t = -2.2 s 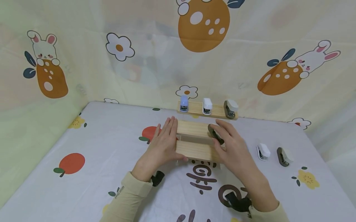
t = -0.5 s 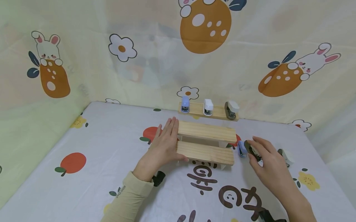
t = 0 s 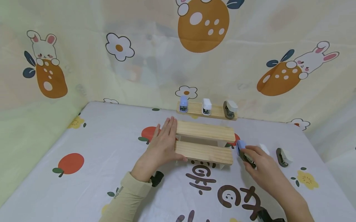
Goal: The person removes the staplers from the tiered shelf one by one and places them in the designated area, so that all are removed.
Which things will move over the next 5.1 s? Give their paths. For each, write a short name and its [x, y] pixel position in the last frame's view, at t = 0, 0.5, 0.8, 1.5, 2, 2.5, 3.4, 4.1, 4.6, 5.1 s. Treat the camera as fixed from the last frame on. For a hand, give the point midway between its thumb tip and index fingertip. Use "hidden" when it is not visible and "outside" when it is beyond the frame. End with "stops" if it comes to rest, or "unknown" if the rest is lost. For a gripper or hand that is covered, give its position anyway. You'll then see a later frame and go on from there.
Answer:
olive and beige mini stapler: [249, 160] [245, 164] [245, 165] [246, 169] stops
right hand: [246, 155] [243, 162] [243, 164] [243, 164] [246, 140] [241, 123] [228, 110] [227, 108] [228, 107] [234, 109]

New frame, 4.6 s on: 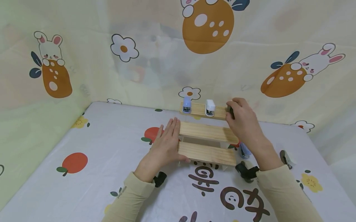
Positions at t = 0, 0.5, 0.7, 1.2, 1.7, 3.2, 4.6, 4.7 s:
olive and beige mini stapler: [231, 112] [239, 113] [244, 115] [254, 121] [262, 131] [279, 159] [271, 172] [270, 173]
right hand: [232, 109] [237, 110] [241, 112] [251, 118] [259, 128] [274, 153] [266, 169] [265, 169]

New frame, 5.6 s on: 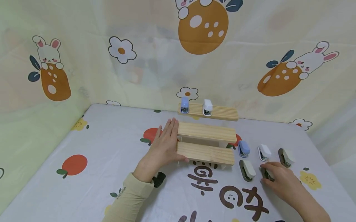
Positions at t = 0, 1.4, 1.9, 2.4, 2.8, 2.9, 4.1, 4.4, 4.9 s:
right hand: [264, 171] [267, 162] [258, 144] [245, 129] [233, 121] [231, 119] [206, 107] stops

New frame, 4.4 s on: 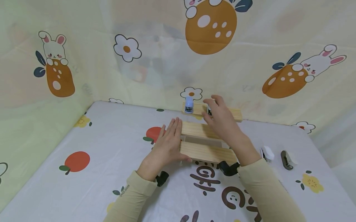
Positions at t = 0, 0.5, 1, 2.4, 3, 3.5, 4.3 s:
white mini stapler: [210, 109] [211, 106] [214, 107] [238, 118] [247, 125] [257, 133] [276, 147]
right hand: [208, 107] [211, 107] [214, 107] [236, 117] [244, 124] [253, 131] [271, 142]

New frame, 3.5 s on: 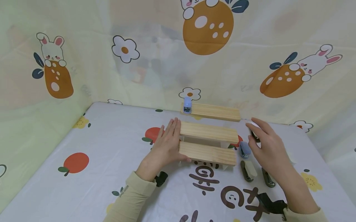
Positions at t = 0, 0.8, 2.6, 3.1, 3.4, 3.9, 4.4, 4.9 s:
white mini stapler: [255, 133] [274, 146] [300, 174] [297, 180] [295, 183] stops
right hand: [251, 131] [268, 141] [294, 169] [291, 176] [289, 179] [289, 178] [288, 180] [289, 174]

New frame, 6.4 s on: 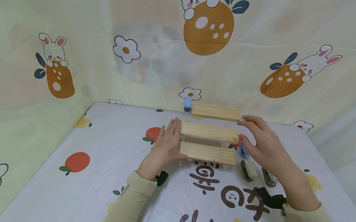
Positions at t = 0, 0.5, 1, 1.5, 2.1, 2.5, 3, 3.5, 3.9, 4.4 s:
blue mini stapler: [188, 105] [188, 105] [188, 105] [188, 105] [188, 105] [187, 106] [185, 106] [187, 106] [193, 107] [208, 111]
right hand: [242, 131] [231, 126] [219, 119] [210, 112] [197, 108] [189, 106] [188, 106] [189, 106] [195, 107] [209, 110]

